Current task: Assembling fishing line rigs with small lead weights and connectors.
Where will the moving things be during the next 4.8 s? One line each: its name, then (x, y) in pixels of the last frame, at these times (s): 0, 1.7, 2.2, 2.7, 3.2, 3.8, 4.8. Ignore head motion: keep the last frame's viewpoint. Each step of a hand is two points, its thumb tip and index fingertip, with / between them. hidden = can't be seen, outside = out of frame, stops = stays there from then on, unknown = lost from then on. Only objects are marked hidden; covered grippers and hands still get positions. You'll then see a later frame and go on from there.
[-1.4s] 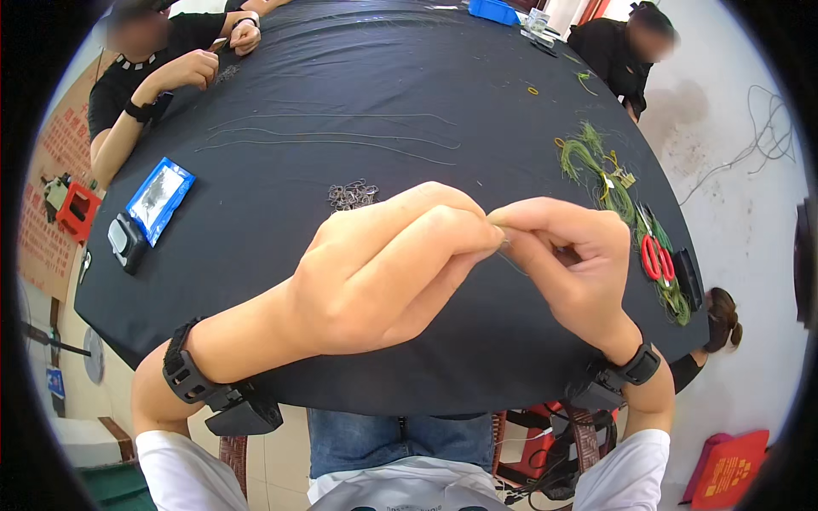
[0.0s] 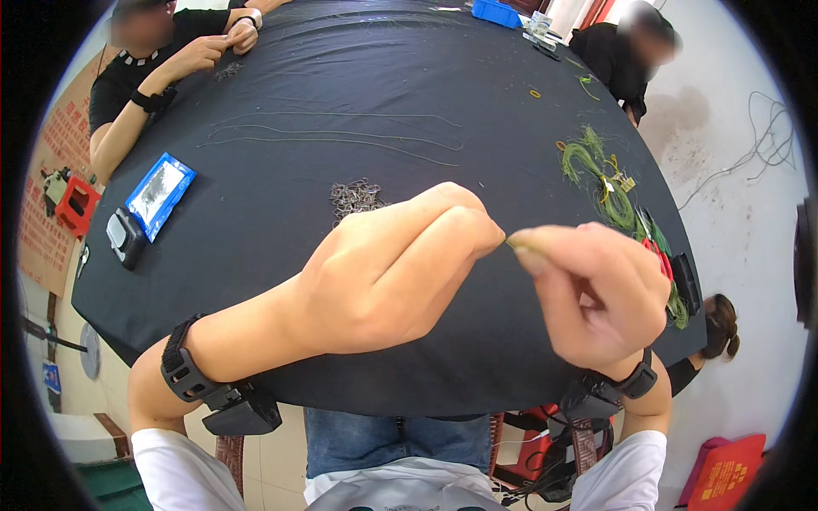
green fishing line rig with small hook: (507, 240) (493, 209) (482, 205) (481, 206) (493, 212) (495, 206) (483, 217)
left hand: (462, 229)/(486, 229) (468, 204)/(475, 204) (450, 198)/(460, 193) (454, 204)/(459, 198) (461, 211)/(474, 192) (445, 213)/(470, 167) (462, 218)/(461, 211)
right hand: (528, 248)/(530, 238) (475, 228)/(456, 224) (497, 221)/(489, 212) (511, 206)/(514, 180) (510, 209)/(492, 218) (520, 200)/(502, 210) (492, 219)/(476, 220)

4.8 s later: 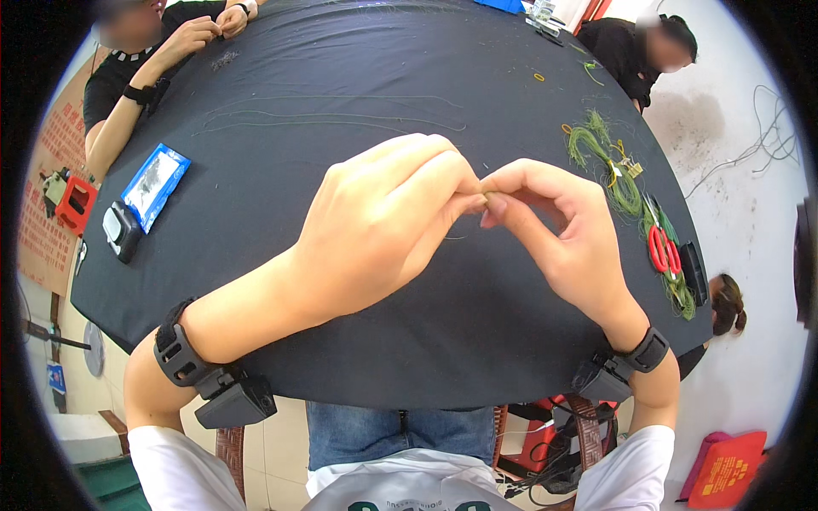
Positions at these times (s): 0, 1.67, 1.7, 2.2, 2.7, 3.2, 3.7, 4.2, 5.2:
green fishing line rig with small hook: (486, 197) (540, 170) (539, 170) (534, 169) (470, 185) (470, 189) (460, 191) (458, 189) (456, 184)
left hand: (463, 197)/(462, 189) (461, 204)/(453, 209) (461, 205)/(454, 209) (445, 175)/(439, 179) (468, 190)/(472, 183) (458, 191)/(467, 181) (454, 181)/(470, 173) (455, 186)/(467, 178) (448, 174)/(461, 166)
right hand: (495, 199)/(478, 199) (661, 121)/(653, 115) (662, 122)/(654, 116) (655, 111)/(643, 109) (502, 189)/(488, 199) (508, 194)/(494, 202) (507, 199)/(485, 192) (509, 189)/(500, 185) (504, 187)/(494, 183)

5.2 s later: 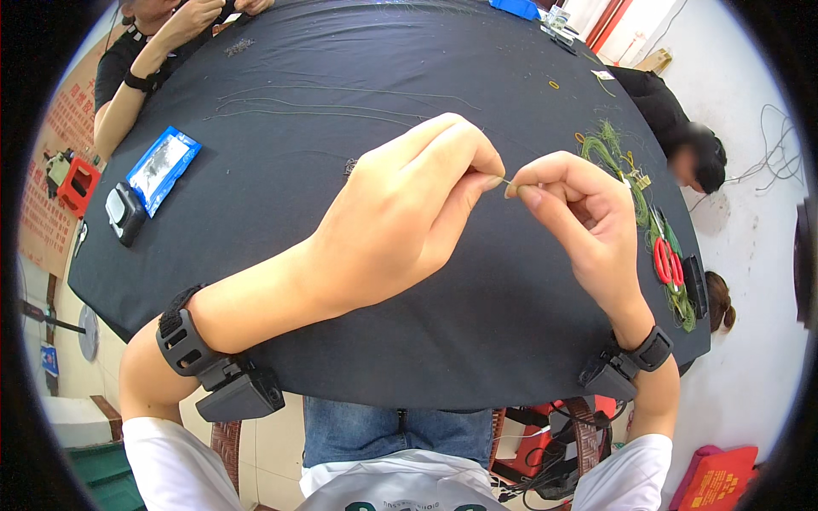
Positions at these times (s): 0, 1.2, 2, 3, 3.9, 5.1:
green fishing line rig with small hook: (506, 181) (351, 77) (380, 81) (365, 79) stops
bundle of green fishing lines: (617, 172) (617, 172) (617, 172) (639, 182) (631, 183) (617, 187)
left hand: (473, 173)/(488, 167) (239, 85)/(236, 83) (223, 91)/(217, 90) (421, 149)/(412, 147) (515, 202)/(515, 198) (529, 239)/(534, 210)
right hand: (526, 191)/(516, 187) (477, 82)/(473, 90) (555, 96)/(560, 106) (563, 168)/(564, 164) (536, 210)/(539, 183) (544, 198)/(533, 183)

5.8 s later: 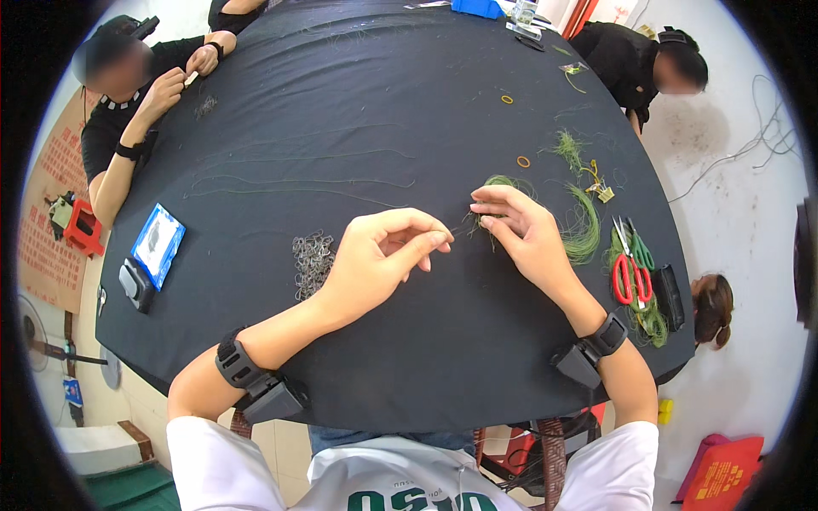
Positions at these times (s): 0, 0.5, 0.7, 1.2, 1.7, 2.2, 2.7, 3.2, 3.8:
single green fishing line strand: (460, 234) (461, 218) (474, 245) (474, 238) (471, 276) (490, 238) (489, 234) (491, 231) (495, 237)
bundle of green fishing lines: (550, 226) (529, 225) (519, 220) (542, 205) (567, 198) stops
left hand: (437, 235)/(446, 237) (436, 222)/(447, 229) (440, 223)/(449, 233) (433, 229)/(433, 243) (380, 306)/(380, 316) (400, 249)/(410, 244) (377, 227)/(381, 225) (389, 240)/(369, 247) (348, 215)/(355, 202)
right hand: (487, 216)/(478, 194) (537, 228)/(546, 213) (524, 221)/(529, 207) (553, 194)/(559, 192) (582, 185)/(590, 184) (413, 271)/(402, 274) (424, 263)/(420, 274) stops

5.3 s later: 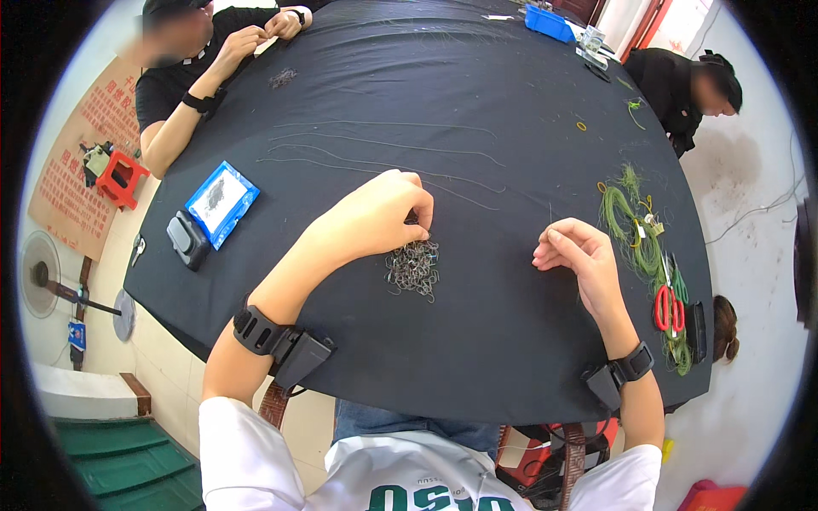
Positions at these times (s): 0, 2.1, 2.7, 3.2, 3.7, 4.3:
single green fishing line strand: (551, 224) (580, 254) (584, 242) (579, 251) (575, 253) (582, 251)
small metal hook connector: (424, 240) (488, 234) (478, 215) (444, 218) (445, 224) (466, 221)
left hand: (420, 231)/(418, 223) (483, 233)/(484, 228) (473, 220)/(470, 212) (437, 224)/(433, 215) (437, 230)/(436, 221) (455, 223)/(454, 216)
right hand: (554, 230)/(543, 239) (498, 234)/(489, 236) (513, 243)/(509, 245) (511, 266)/(511, 260) (507, 269)/(510, 256) (505, 251)/(504, 245)

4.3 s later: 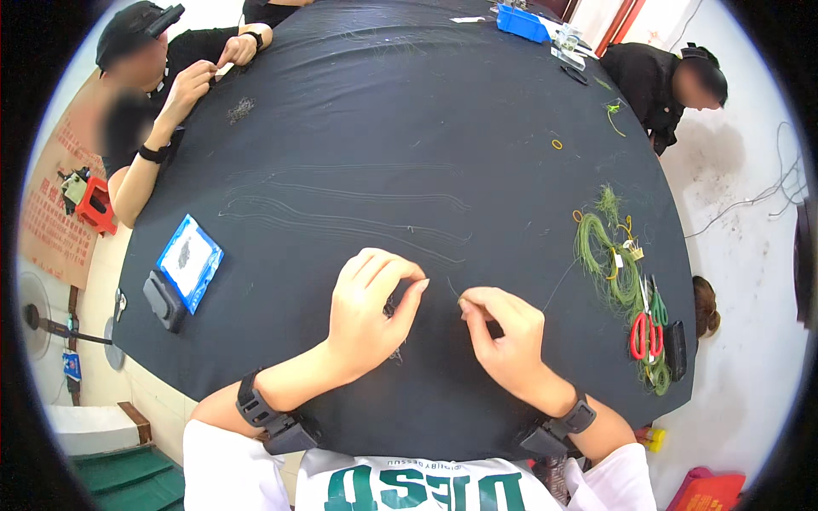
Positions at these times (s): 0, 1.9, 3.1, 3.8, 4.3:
single green fishing line strand: (550, 300) (547, 295) (548, 296) (457, 184) (451, 166)
small metal hook connector: (427, 280) (448, 277) (449, 281) (330, 151) (305, 137)
left hand: (416, 281)/(414, 277) (437, 280)/(440, 273) (438, 284)/(439, 276) (316, 151)/(325, 157) (290, 139)/(300, 140)
right hand: (470, 302)/(468, 298) (465, 281)/(458, 284) (456, 283)/(450, 283) (574, 232)/(558, 237) (598, 221)/(586, 224)

